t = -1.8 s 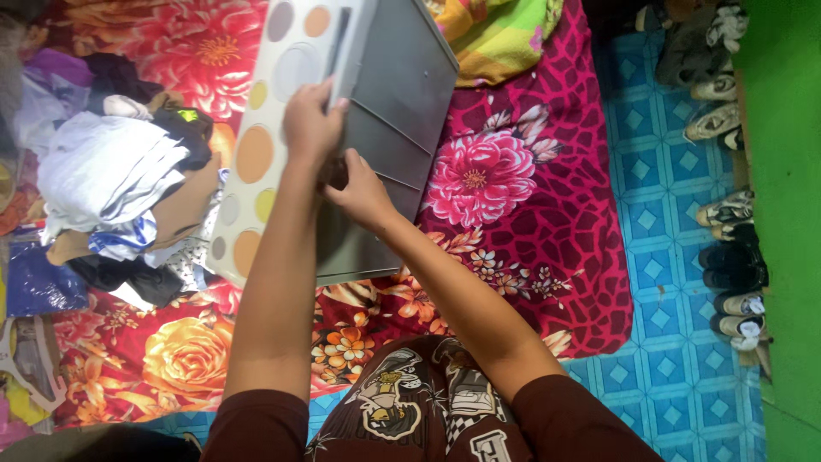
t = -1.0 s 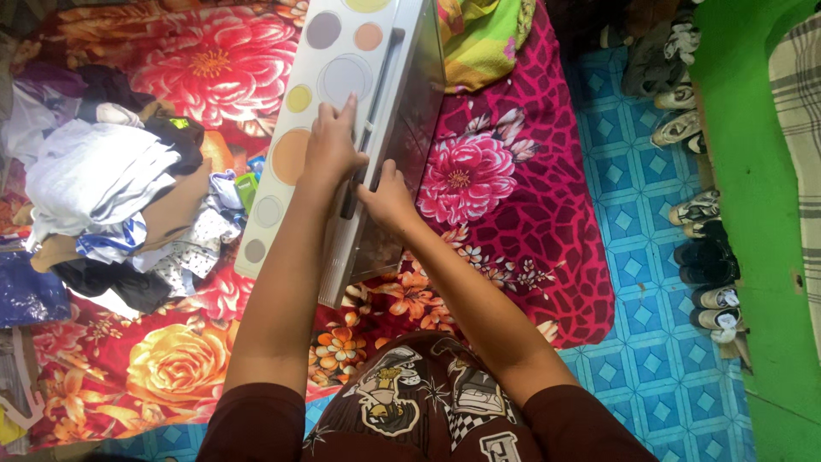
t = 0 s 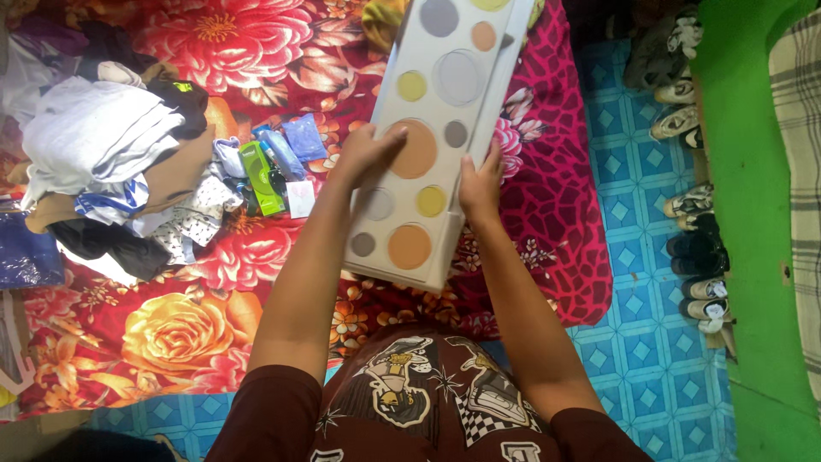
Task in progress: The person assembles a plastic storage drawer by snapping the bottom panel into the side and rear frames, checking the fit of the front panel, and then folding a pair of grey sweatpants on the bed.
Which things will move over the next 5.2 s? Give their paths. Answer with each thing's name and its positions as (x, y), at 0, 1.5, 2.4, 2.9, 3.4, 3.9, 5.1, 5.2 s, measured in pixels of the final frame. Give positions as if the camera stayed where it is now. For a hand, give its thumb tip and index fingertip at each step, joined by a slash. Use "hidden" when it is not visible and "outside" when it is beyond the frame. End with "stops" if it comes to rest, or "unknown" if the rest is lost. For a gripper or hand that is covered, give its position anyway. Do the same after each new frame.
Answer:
grey plastic drawer with polka-dot front: (439, 128) (468, 180) (458, 197) (437, 167) (433, 176) (435, 187) (408, 175) (410, 178)
left hand: (403, 133)/(388, 134) (464, 316)/(468, 311) (462, 320)/(468, 320) (408, 292)/(406, 289) (397, 283)/(395, 283) (397, 297)/(395, 298) (397, 305)/(390, 293) (401, 308)/(391, 300)
right hand: (462, 159)/(487, 140) (504, 259)/(539, 228) (490, 283)/(503, 268) (447, 266)/(446, 260) (432, 271)/(429, 264) (431, 277)/(427, 270) (400, 269)/(416, 301) (395, 261)/(401, 271)

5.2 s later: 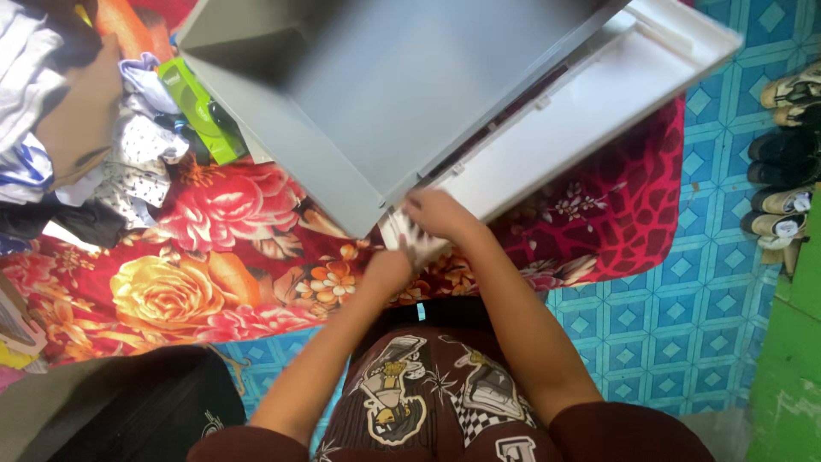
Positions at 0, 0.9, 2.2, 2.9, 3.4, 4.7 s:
grey plastic drawer with polka-dot front: (417, 83) (418, 88) (396, 95) (398, 93) (401, 87) (403, 74)
left hand: (413, 260)/(401, 247) (410, 271)/(408, 269) (403, 188)/(401, 189) (401, 189)/(421, 159) (446, 160)/(441, 155) (428, 170)/(438, 146)
right hand: (400, 220)/(410, 228) (516, 178)/(581, 167) (474, 186)/(502, 165) (467, 192)/(490, 173) (467, 194)/(488, 171) (462, 184)/(477, 162)

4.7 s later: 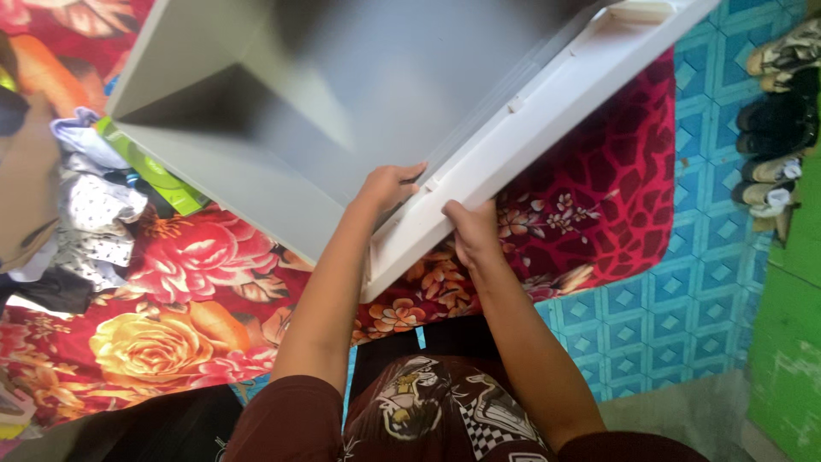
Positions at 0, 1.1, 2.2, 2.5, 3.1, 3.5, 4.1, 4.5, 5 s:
grey plastic drawer with polka-dot front: (378, 96) (392, 71) (393, 72) (389, 75) (381, 67) (380, 72) (376, 78) (374, 76) (418, 63)
left hand: (414, 190)/(424, 164) (485, 112)/(494, 92) (537, 79)/(534, 46) (533, 73)/(535, 44) (524, 77)/(530, 46) (529, 71)/(534, 60) (536, 67)/(539, 54) (498, 82)/(514, 60) (376, 201)/(380, 204)
right hand: (448, 210)/(464, 184) (490, 121)/(504, 97) (534, 73)/(553, 50) (532, 76)/(541, 51) (528, 70)/(535, 58) (566, 28)/outside (577, 30)/outside (585, 25)/outside (460, 174)/(495, 156)

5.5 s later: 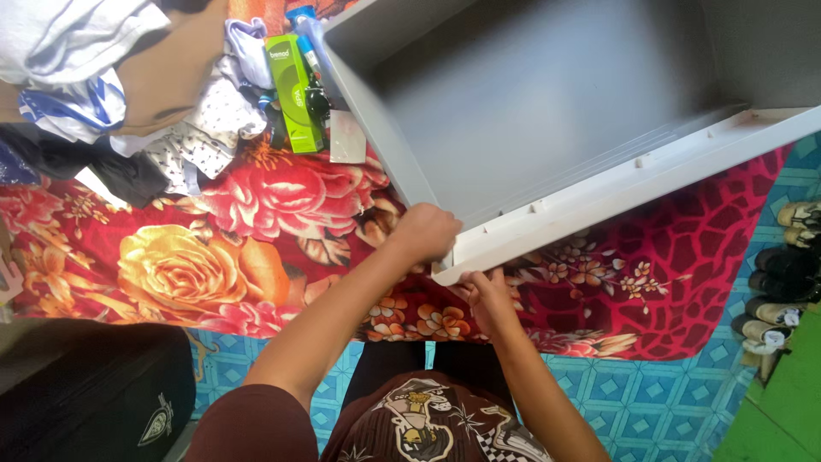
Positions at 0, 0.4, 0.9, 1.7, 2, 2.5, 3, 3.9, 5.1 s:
grey plastic drawer with polka-dot front: (545, 109) (552, 108) (555, 112) (572, 97) (568, 99) (573, 100) (581, 76) (551, 57) (794, 143)
left hand: (452, 234)/(449, 232) (466, 232)/(463, 230) (476, 233)/(474, 233) (477, 264)/(477, 235) (474, 246)/(478, 228) (478, 214)/(478, 204) (493, 205)/(488, 202) (575, 147)/(566, 159) (755, 121)/(780, 145)
right hand: (466, 277)/(473, 254) (463, 277)/(474, 248) (483, 272)/(483, 249) (509, 231)/(499, 223) (490, 229)/(494, 225) (490, 241)/(476, 231) (529, 219)/(499, 207) (574, 165)/(551, 152) (798, 201)/outside

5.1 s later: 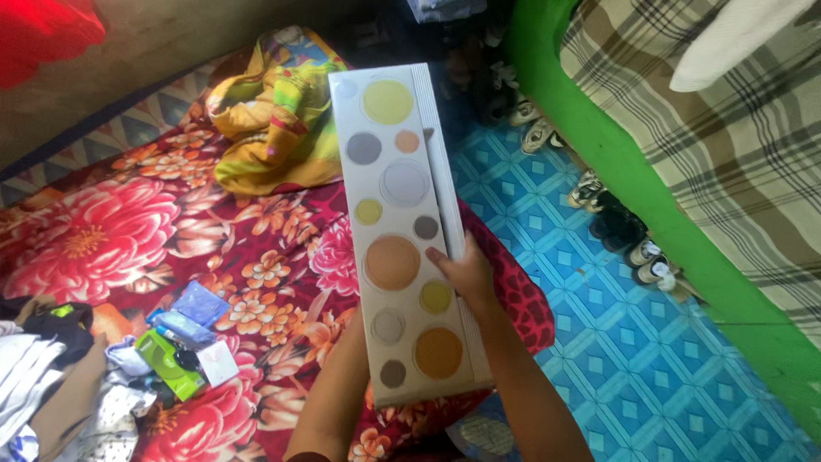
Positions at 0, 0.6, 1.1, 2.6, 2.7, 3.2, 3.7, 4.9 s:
grey plastic drawer with polka-dot front: (408, 231) (414, 217) (389, 214) (326, 272) (324, 268) (326, 264) (352, 259) (560, 172)
left hand: (382, 239)/(418, 230) (407, 240)/(353, 211) (361, 234)/(331, 215) (353, 278)/(332, 251) (352, 274)/(332, 246) (370, 266)/(348, 245) (398, 260)/(375, 235) (494, 192)/(485, 154)
right hand: (428, 250)/(451, 232) (436, 238)/(458, 218) (424, 234)/(439, 207) (365, 290)/(381, 258) (364, 288)/(381, 257) (402, 292)/(390, 267) (431, 287)/(425, 291) (600, 262)/(600, 279)

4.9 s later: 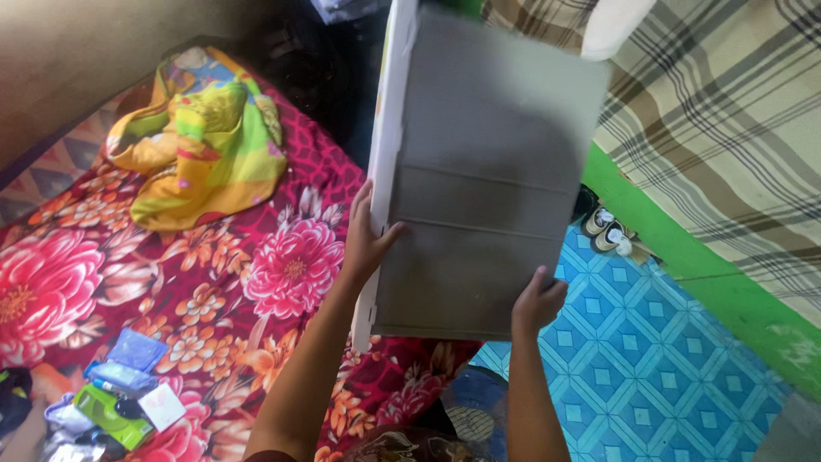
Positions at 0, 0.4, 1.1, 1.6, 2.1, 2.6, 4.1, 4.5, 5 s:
grey plastic drawer with polka-dot front: (475, 186) (434, 265) (444, 260) (445, 262) (447, 270) (448, 269) (346, 306) (263, 409) (309, 416)
left hand: (401, 228)/(381, 191) (380, 275)/(364, 254) (395, 308)/(375, 263) (395, 309)/(375, 266) (404, 313)/(385, 267) (399, 320)/(370, 269) (305, 375)/(292, 376) outside outside
right hand: (543, 268)/(548, 283) (505, 312)/(515, 321) (511, 313)/(528, 317) (506, 299)/(536, 287) (472, 314)/(482, 292) (510, 301)/(517, 291) (387, 357)/(383, 292) (346, 402)/(331, 356) (367, 353)/(369, 328)

